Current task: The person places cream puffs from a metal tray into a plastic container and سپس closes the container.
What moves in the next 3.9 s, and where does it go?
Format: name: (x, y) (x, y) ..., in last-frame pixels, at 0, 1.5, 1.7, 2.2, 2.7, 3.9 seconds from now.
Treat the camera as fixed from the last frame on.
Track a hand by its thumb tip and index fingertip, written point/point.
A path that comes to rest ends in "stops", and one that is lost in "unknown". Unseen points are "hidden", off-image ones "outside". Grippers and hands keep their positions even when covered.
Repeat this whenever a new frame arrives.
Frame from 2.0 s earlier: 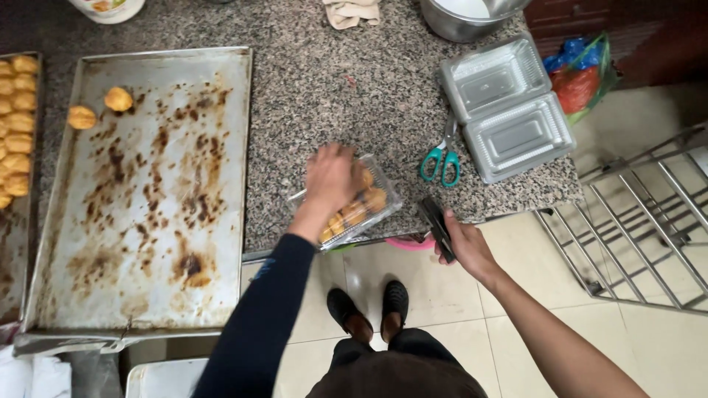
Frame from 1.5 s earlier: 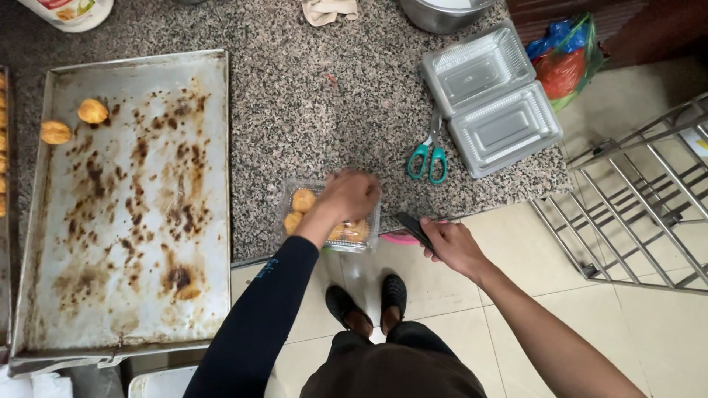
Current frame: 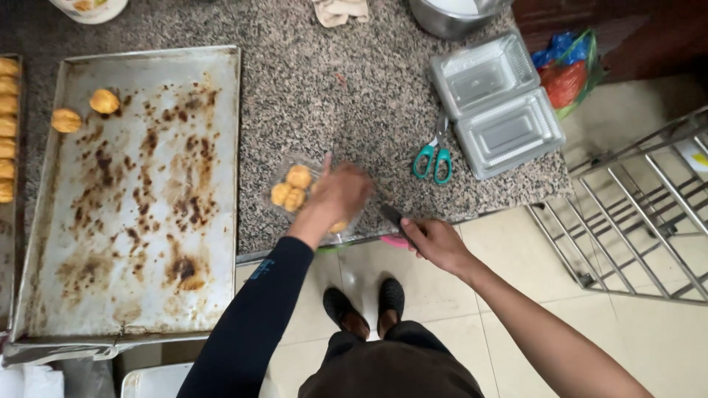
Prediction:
clear plastic box filled with cream puffs: (319, 201) (496, 187) outside outside outside outside
black plier stapler: (397, 220) hidden (380, 178) stops
left hand: (364, 190)/(367, 194) (516, 177)/(482, 144) outside outside outside outside
right hand: (405, 220)/(414, 245) (567, 239)/(560, 194) outside outside outside outside

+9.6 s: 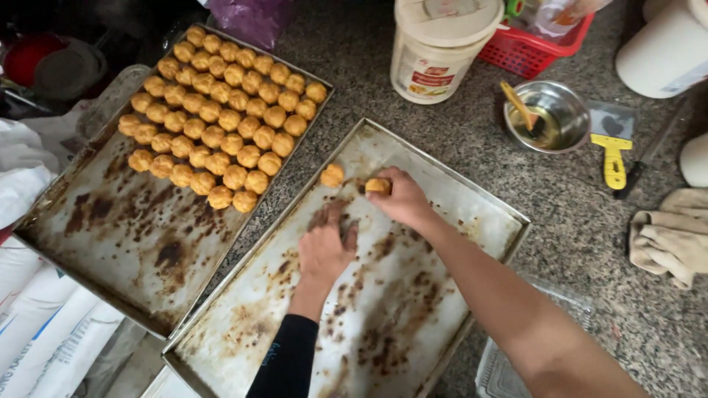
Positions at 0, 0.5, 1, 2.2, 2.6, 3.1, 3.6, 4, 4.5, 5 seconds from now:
golden cream puff: (377, 186) (522, 262) (527, 326) hidden (512, 323) stops
golden cream puff: (332, 175) (332, 175) (332, 175) (339, 173) (400, 195) (549, 316) (529, 326) (535, 332) (544, 339) (544, 339)
left hand: (352, 226)/(335, 200) (417, 261)/(407, 240) (472, 310)/(467, 288) (337, 243)/(334, 230) (332, 244)/(328, 225) (481, 331)/(479, 312) (494, 352)/(490, 328) (511, 372)/(490, 329) (184, 326)/(174, 306) (123, 281)/(142, 281)
right hand: (369, 195)/(383, 171) (504, 262)/(503, 238) (521, 313)/(519, 296) (332, 186)/(339, 160) (396, 209)/(404, 180) (545, 328)/(550, 300) (533, 329)/(534, 302) (495, 301)/(471, 307) (363, 321)/(340, 300) (299, 317)/(286, 307)

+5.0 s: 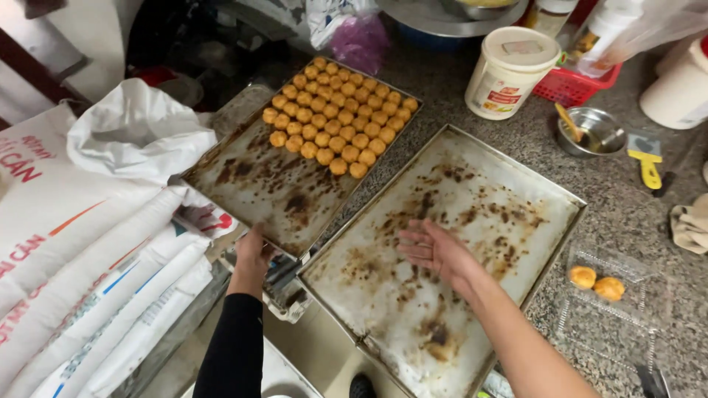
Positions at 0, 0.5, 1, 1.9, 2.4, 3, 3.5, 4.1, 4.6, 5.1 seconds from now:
open clear plastic clamshell container: (606, 304) (606, 304) (606, 304) (606, 304) (606, 304) (606, 304) (614, 285) (541, 274) (530, 266) (530, 266)
metal baking tray with rows of cream puffs: (301, 155) (314, 156) (336, 193) (425, 244) (385, 225) (390, 206) stops
stained, nearly empty metal baking tray: (448, 260) (448, 260) (454, 253) (430, 251) hidden hidden hidden hidden hidden hidden
left hand: (260, 221)/(268, 227) (311, 223)/(310, 224) (326, 272)/(327, 267) (372, 321)/(360, 344) (333, 305)/(328, 298) (456, 255)/(450, 248) (575, 283)/(562, 262) (501, 276)/(498, 269) outside unknown
right hand: (429, 219)/(409, 224) (431, 234)/(418, 230) (494, 288)/(498, 286) (521, 276)/(504, 275) (482, 248)/(474, 250) (486, 236)/(463, 244) (703, 251)/(668, 247) (603, 240)/(587, 241) (616, 222)/(595, 230) (651, 216)/(631, 222)

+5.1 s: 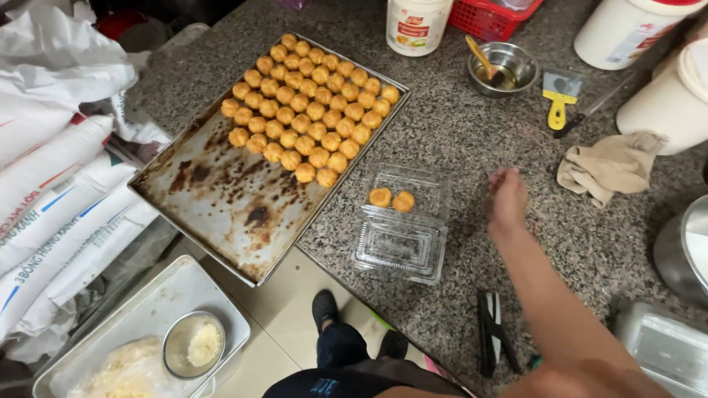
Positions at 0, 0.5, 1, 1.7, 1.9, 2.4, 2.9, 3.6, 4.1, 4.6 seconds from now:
golden cream puff: (291, 159) (291, 159) (291, 159) (291, 159) (291, 159) (286, 153) (307, 136) (413, 194) (421, 192) (421, 192)
right hand: (515, 169)/(497, 175) (363, 140)/(361, 137) (301, 170)/(306, 154) (321, 151)/(326, 145) (315, 170)/(325, 155) (287, 164)/(289, 140) (298, 144)/(310, 125) (407, 197)/(418, 191) (389, 151)/(394, 146) (274, 152)/(276, 133)

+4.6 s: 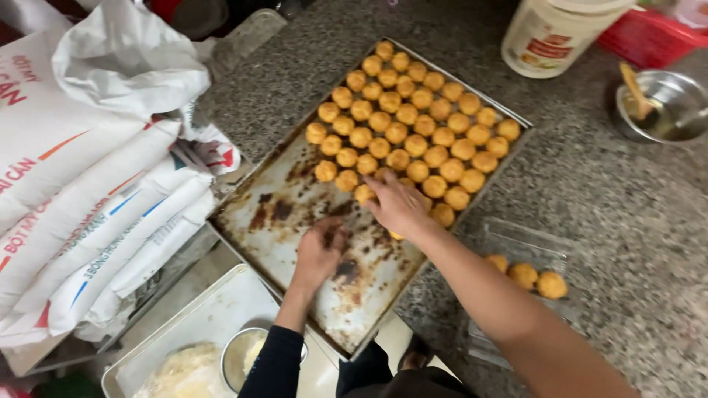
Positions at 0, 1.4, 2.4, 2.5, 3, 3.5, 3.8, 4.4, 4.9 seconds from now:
golden cream puff: (365, 193) (492, 235) stops
golden cream puff: (346, 180) (346, 180) (345, 175) (348, 176) (514, 209) (522, 247) (516, 241) stops
golden cream puff: (396, 233) (396, 233) (396, 233) (396, 233) (396, 233) (396, 233) (397, 229) (398, 222) (383, 223)
left hand: (340, 230)/(339, 220) (448, 249)/(450, 236) (323, 208)/(324, 200) (328, 208)/(328, 201) (415, 216)/(416, 212) (457, 240)/(457, 232) (403, 226)/(407, 218) (393, 239)/(395, 207) (378, 241)/(381, 209)
right hand: (368, 202)/(370, 176) (483, 240)/(503, 232) (342, 186)/(357, 160) (344, 186)/(358, 161) (503, 207)/(525, 212) (515, 247)/(537, 248) (502, 230)/(510, 224) (416, 230)/(429, 218) (420, 246)/(407, 219)

